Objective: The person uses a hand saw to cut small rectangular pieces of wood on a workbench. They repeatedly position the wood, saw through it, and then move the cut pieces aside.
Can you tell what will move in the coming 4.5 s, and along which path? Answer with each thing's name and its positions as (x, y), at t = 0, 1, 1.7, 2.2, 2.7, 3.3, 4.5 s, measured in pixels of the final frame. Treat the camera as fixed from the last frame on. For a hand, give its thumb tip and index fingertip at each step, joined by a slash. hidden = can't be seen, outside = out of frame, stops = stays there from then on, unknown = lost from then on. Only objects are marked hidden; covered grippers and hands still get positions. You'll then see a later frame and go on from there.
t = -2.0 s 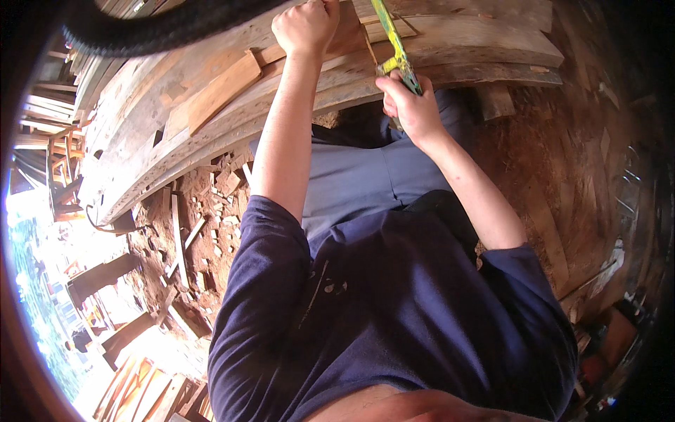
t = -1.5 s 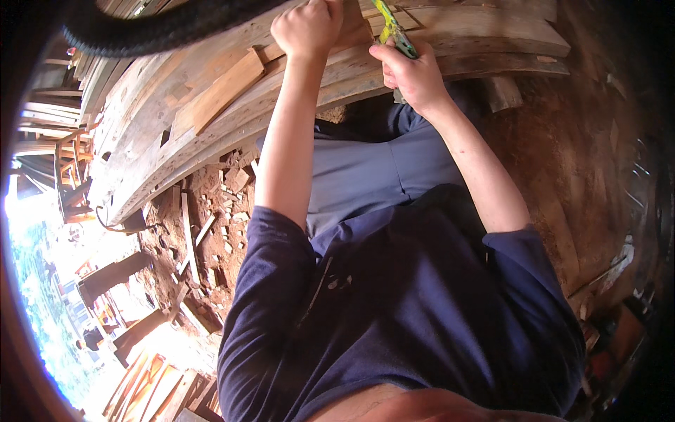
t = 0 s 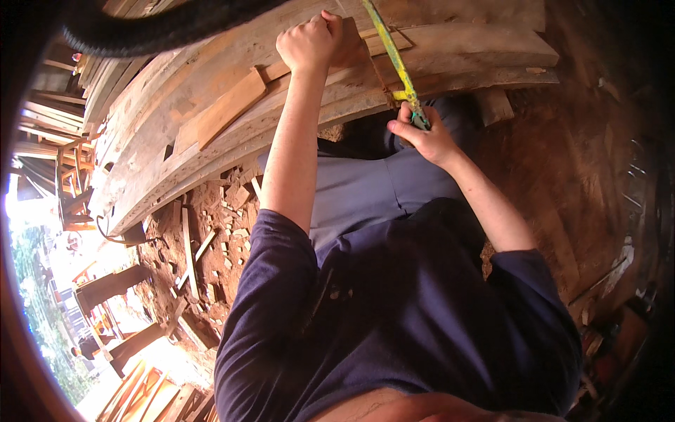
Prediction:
yellow-green hacksaw: (398, 63) (387, 29) (400, 64) (386, 26) (387, 35) (394, 43) (397, 50)
left hand: (324, 13)/(319, 36) (326, 18)/(323, 39) (325, 10)/(320, 31) (327, 12)/(325, 30) (327, 11)/(326, 30) (327, 7)/(326, 29) (334, 9)/(331, 28)
right hand: (391, 127)/(411, 131) (371, 63)/(390, 76) (391, 115)/(409, 127) (371, 54)/(381, 61) (368, 72)/(379, 74) (379, 96)/(394, 104) (388, 114)/(402, 121)

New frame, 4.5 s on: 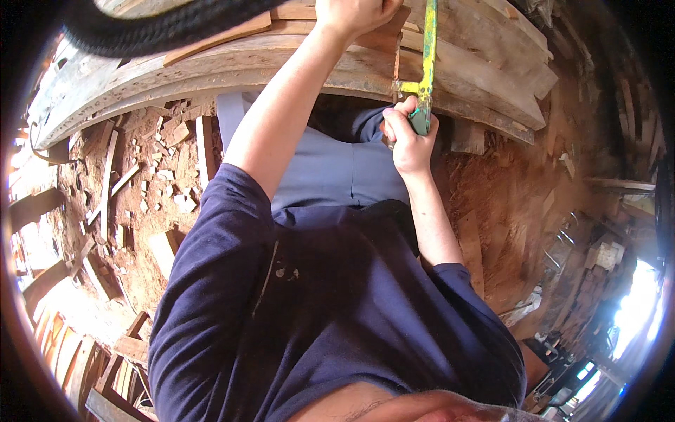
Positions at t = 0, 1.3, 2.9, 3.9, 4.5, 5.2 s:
yellow-green hacksaw: (429, 55) (435, 42) (435, 44) (481, 48) (437, 43) (436, 42)
small notched brown wooden board: (384, 32) (386, 30) (386, 33) (386, 38) (344, 70) (346, 73)
left hand: outside/(375, 0) outside/(376, 7) outside/(380, 3) outside/(380, 8) (323, 82)/(340, 63) (314, 88)/(352, 63)
right hand: (386, 106)/(397, 119) (409, 83)/(417, 96) (396, 89)/(404, 101) (438, 95)/(444, 107) (415, 30)/(440, 48) (415, 30)/(437, 48)

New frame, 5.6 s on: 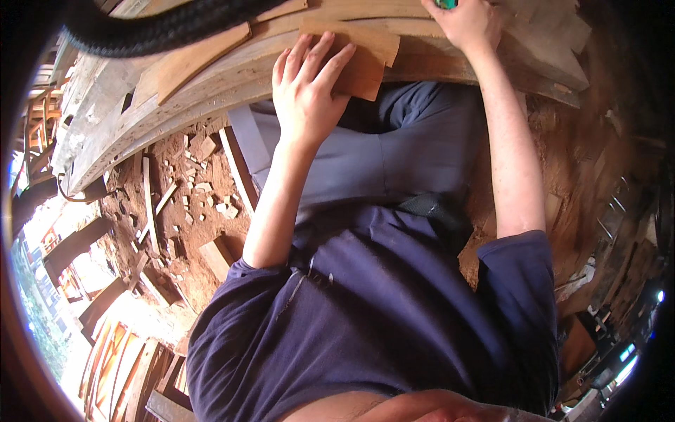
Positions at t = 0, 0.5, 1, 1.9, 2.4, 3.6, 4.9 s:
yellow-green hacksaw: (447, 3) outside outside stops
small notched brown wooden board: (352, 57) (340, 29) (351, 74) (354, 95) (322, 9) (359, 32) (370, 8)
left hand: (332, 80)/(353, 48) (324, 22)/(330, 24) (341, 56)/(335, 50) (360, 69)/(346, 62) (336, 19)/outside (397, 71)/outside (399, 26)/outside

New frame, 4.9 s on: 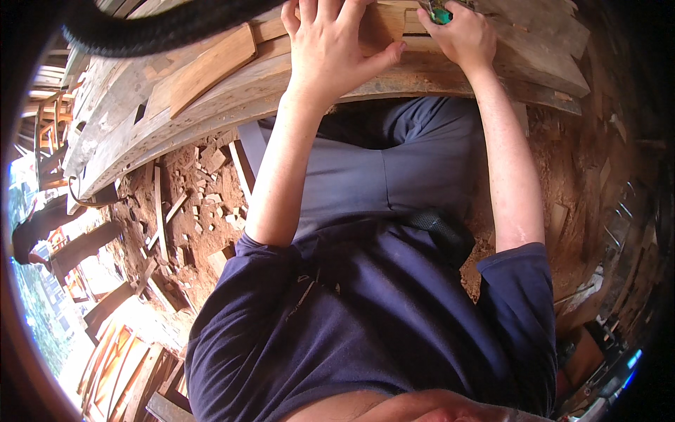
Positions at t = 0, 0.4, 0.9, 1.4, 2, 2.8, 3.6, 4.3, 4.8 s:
yellow-green hacksaw: (438, 9) (437, 8) (436, 6) (436, 8) (438, 9) outside (419, 3) (426, 14) (422, 25)
small notched brown wooden board: (367, 27) (366, 28) (345, 49) (343, 40) (358, 36) (346, 23) (346, 23) (353, 25) (353, 38)
left hand: (395, 44)/outside (391, 55)/(365, 1) (326, 54)/(342, 31) (369, 74)/(337, 11) outside outside outside outside outside/(373, 13)
right hand: (423, 8)/(447, 17) (423, 8)/(445, 16) (418, 10)/(444, 18) (422, 8)/(444, 19) (424, 9)/(445, 18) (442, 16)/(457, 38) (398, 69)/(419, 85) (397, 81)/(409, 91) (405, 84)/(419, 97)

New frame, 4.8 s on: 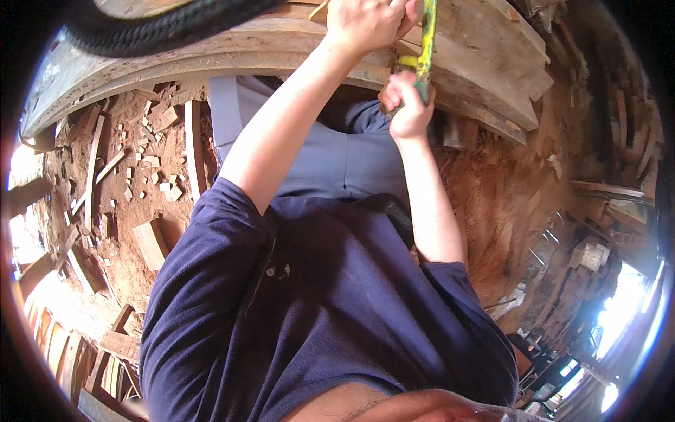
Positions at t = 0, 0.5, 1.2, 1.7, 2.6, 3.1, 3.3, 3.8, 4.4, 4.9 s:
yellow-green hacksaw: (428, 36) (431, 25) (463, 18) (446, 19) (447, 20) (435, 17) (430, 17) (435, 44) (433, 20) (437, 55)
left hand: outside/(396, 13) outside outside outside outside outside outside stops
right hand: (395, 77)/(403, 92) (396, 59)/(403, 75) (426, 41)/(428, 61) (415, 46)/(419, 65) (425, 53)/(426, 73) (403, 44)/(407, 61) (401, 50)/(403, 61) (409, 103)/(410, 119) (406, 56)/(408, 72) (413, 116)/(419, 129)

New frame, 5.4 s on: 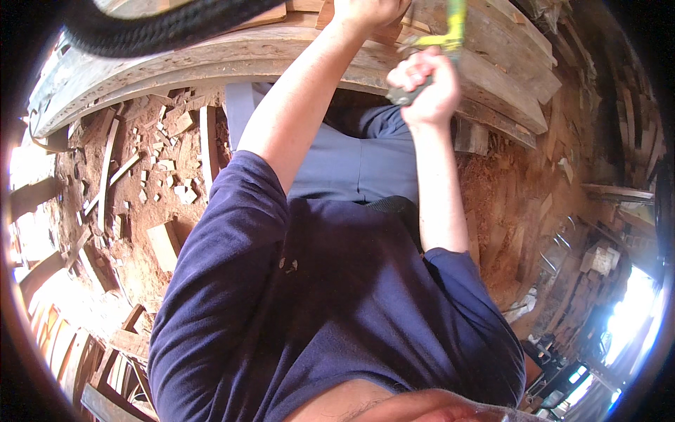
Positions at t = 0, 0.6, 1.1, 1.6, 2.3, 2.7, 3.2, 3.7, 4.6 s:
yellow-green hacksaw: (456, 21) (439, 55) (493, 32) (434, 35) (490, 20) (434, 28) (437, 47) (461, 17) (433, 30)
right hand: (428, 52)/(429, 67) (419, 116)/(425, 129) (450, 68)/(450, 85) (408, 76)/(413, 91) (456, 49)/(456, 68) (406, 65)/(410, 74) (419, 100)/(427, 115) (435, 50)/(437, 68) (408, 66)/(412, 78)

